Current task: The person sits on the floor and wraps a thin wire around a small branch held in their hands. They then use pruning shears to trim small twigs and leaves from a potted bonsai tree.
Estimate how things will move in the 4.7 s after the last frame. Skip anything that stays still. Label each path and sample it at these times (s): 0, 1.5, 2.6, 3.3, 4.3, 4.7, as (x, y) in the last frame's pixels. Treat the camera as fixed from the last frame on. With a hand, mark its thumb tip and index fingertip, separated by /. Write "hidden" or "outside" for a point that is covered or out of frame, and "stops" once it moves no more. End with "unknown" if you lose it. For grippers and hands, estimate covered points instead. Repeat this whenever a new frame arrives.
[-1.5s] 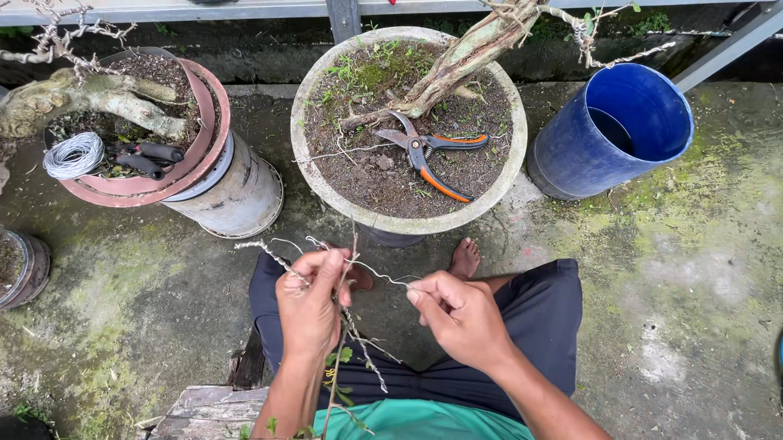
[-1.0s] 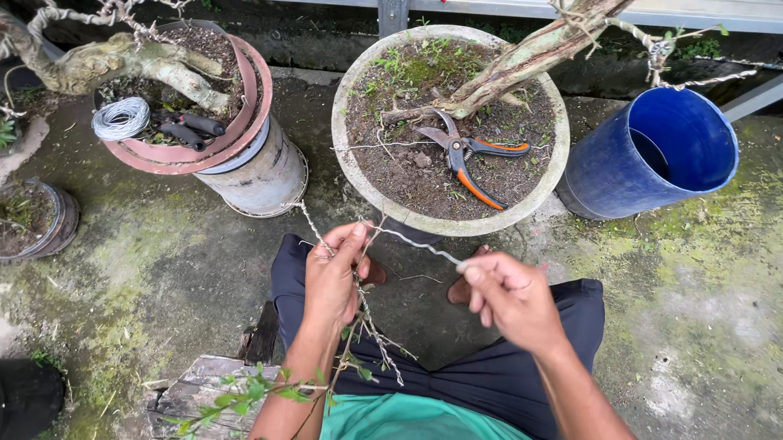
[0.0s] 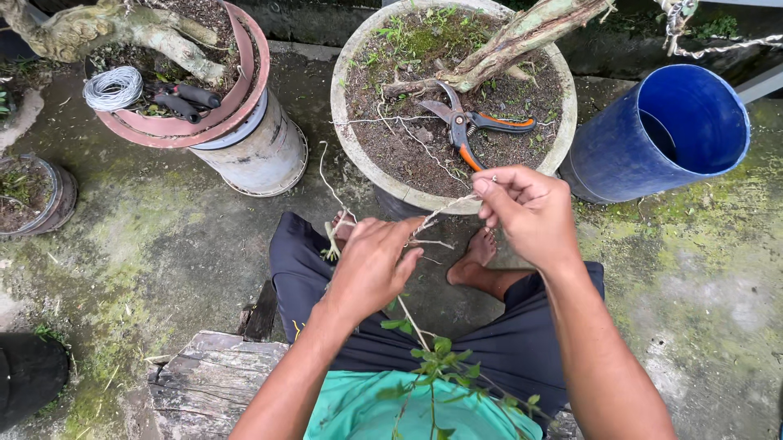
small leafy branch: (398, 287) (424, 277) (415, 272) (406, 268) (393, 258) (380, 255)
long thin silver wire: (440, 210) (453, 236) (441, 281) (451, 274) (437, 271) (445, 265)
left hand: (417, 255)/(423, 224) (430, 251)/(430, 257) (416, 235)/(406, 237) (414, 240)/(415, 243) (403, 223)/(396, 216) (388, 218)/(387, 213)
right hand: (482, 187)/(475, 178) (446, 254)/(447, 255) (441, 283)/(449, 270) (445, 263)/(430, 252) (454, 308)/(441, 297) (483, 297)/(465, 281)

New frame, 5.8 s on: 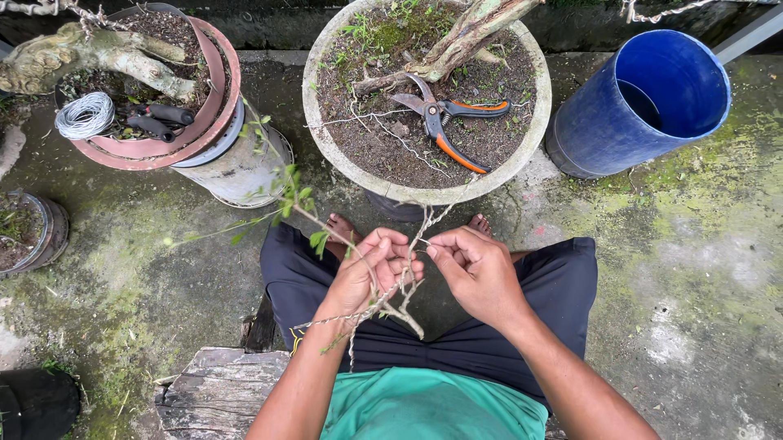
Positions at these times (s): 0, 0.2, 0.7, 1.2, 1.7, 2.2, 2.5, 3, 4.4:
small leafy branch: (373, 281) (396, 269) (370, 265) (332, 263) (300, 261) (306, 272) (297, 280) (276, 268) (319, 279)
long thin silver wire: (422, 242) (445, 224) (406, 238) (424, 270) (365, 315) (377, 285) (401, 266) (368, 344) (436, 283)
left hand: (388, 242)/(403, 238) (339, 244)/(348, 224) (383, 277)/(374, 240) (368, 266)/(378, 260) (323, 265)/(324, 255) (329, 288)/(331, 277) (343, 301)/(339, 298) (319, 275)/(315, 276) (316, 285)/(340, 288)
right hand: (434, 249)/(428, 246) (460, 229)/(452, 227) (409, 257)/(406, 257) (448, 284)/(434, 282) (391, 364)/(375, 349) (387, 308)/(377, 305) (440, 266)/(421, 266) (404, 407)/(371, 404) (370, 279)/(359, 252)

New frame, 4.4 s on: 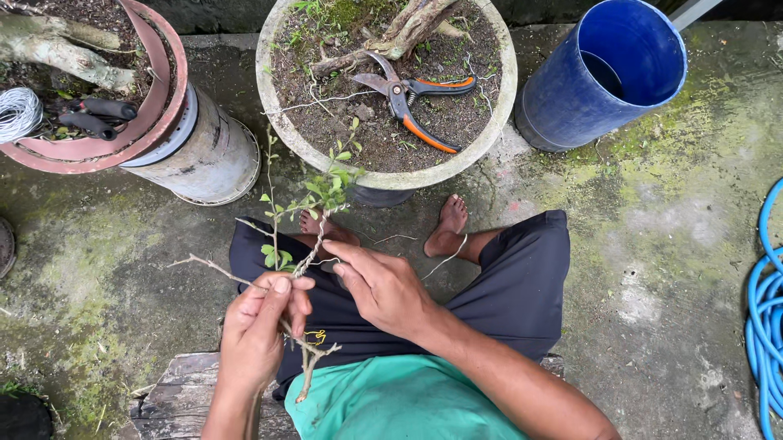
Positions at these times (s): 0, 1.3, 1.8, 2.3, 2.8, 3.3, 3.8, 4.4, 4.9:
small leafy branch: (288, 275) (256, 295) (283, 285) (271, 288) (264, 287) (224, 293) (223, 292) (248, 289) (273, 302)
long thin silver wire: (410, 269) (425, 209) (393, 258) (385, 290) (408, 239) (386, 329) (397, 353) (432, 264) (411, 265)
left hand: (284, 282)/(311, 282) (342, 297)/(351, 285) (326, 271)/(338, 271) (317, 264)/(324, 265) (346, 291)/(344, 289) (313, 273)/(313, 277) (320, 275)/(319, 276) (325, 296)/(323, 295) (349, 313)/(348, 319)
right hand: (342, 271)/(327, 244) (418, 189)/(407, 185) (357, 258)/(344, 254) (350, 288)/(341, 268) (386, 245)/(377, 249) (363, 338)/(348, 335) (350, 362)/(347, 364) (396, 249)/(383, 249) (382, 241)/(365, 235)

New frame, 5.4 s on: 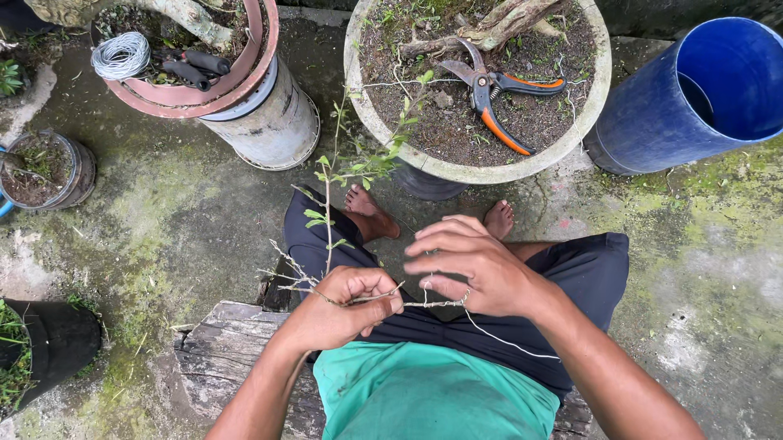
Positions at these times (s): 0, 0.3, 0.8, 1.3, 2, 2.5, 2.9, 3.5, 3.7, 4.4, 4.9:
small leafy branch: (336, 284) (327, 285) (312, 269) (339, 266) (330, 263) (307, 262) (341, 272) (335, 282) (346, 284) (344, 279) (353, 280)
long thin silver wire: (462, 299) (480, 302) (423, 274) (467, 249) (473, 233) (447, 211) (460, 233) (453, 262) (451, 266) (442, 287) (444, 293)
left hand: (397, 307)/(391, 316) (399, 296)/(410, 284) (375, 240)/(371, 254) (411, 266)/(397, 281) (422, 277)/(421, 278) (401, 253)/(402, 254) (411, 350)/(363, 225) (418, 275)/(413, 250) (414, 280)/(416, 254) (408, 266)/(415, 258) (410, 249)/(422, 235)
right hand: (422, 284)/(406, 273) (434, 275)/(423, 277) (413, 302)/(419, 289) (446, 267)/(446, 269) (450, 222)/(443, 219) (433, 255)/(424, 215) (450, 233)/(449, 249) (422, 252)/(418, 263) (428, 262)/(420, 263) (405, 280)/(411, 259) (430, 255)/(425, 248)

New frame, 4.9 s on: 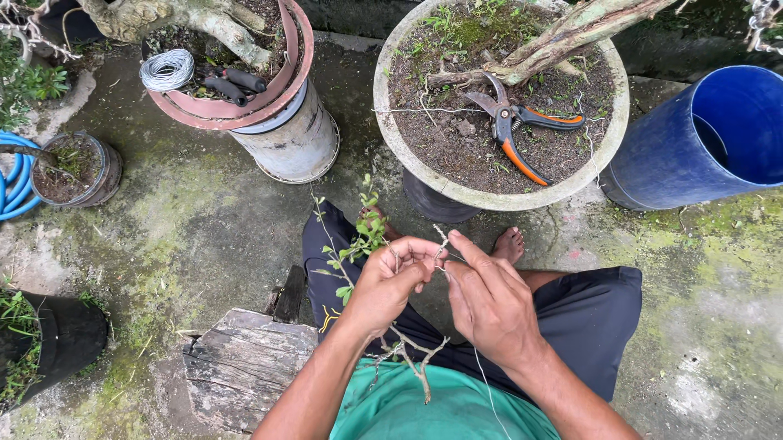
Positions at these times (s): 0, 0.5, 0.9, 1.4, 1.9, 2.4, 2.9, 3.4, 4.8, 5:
small leafy branch: (373, 293) (328, 305) (329, 311) (334, 310) (329, 300) (355, 301) (327, 287) (306, 295) (353, 300) (361, 291)
long thin silver wire: (465, 312) (495, 330) (524, 300) (514, 297) (513, 339) (507, 282) (527, 303) (494, 354) (512, 283) (483, 335)
left hand: (430, 267)/(443, 254) (434, 294)/(438, 295) (441, 318)/(441, 304) (456, 339)/(462, 328) (410, 275)/(420, 264) (451, 311)/(450, 302) (440, 297)/(448, 297) (425, 268)/(430, 268) (448, 292)/(455, 280) (453, 288)/(461, 277)
right hand: (453, 274)/(448, 267) (460, 299)/(459, 297) (465, 293)/(468, 296) (447, 300)/(454, 299) (455, 311)/(444, 302) (450, 258)/(459, 268) (473, 276)/(472, 289) (456, 340)/(455, 341) (502, 246)/(490, 254) (433, 304)/(446, 318)

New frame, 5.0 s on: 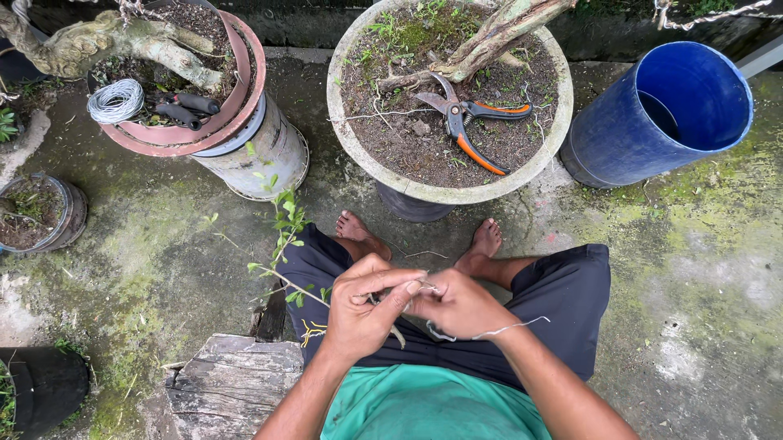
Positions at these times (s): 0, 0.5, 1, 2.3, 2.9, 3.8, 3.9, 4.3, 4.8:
small leafy branch: (324, 299) (306, 315) (315, 297) (323, 280) (281, 262) (254, 225) (251, 236) (290, 239) (342, 225)
long thin silver wire: (453, 328) (484, 293) (467, 341) (397, 295) (357, 286) (451, 166) (424, 132) (404, 92) (414, 90)
left hand: (415, 285)/(421, 274) (368, 262)/(358, 249) (388, 272)/(386, 264) (285, 207)/(281, 206) (213, 197)/(219, 197) (186, 164)/(205, 162) (166, 182)/(201, 176) (162, 170)/(204, 169) (230, 170)/(258, 165)
right hand: (401, 304)/(416, 316) (450, 281)/(448, 292) (425, 303)/(431, 310) (408, 312)/(398, 322) (465, 340)/(441, 340) (534, 276)/(519, 262) (537, 240)/(529, 225) (488, 136)/(478, 119) (430, 237)/(425, 212)

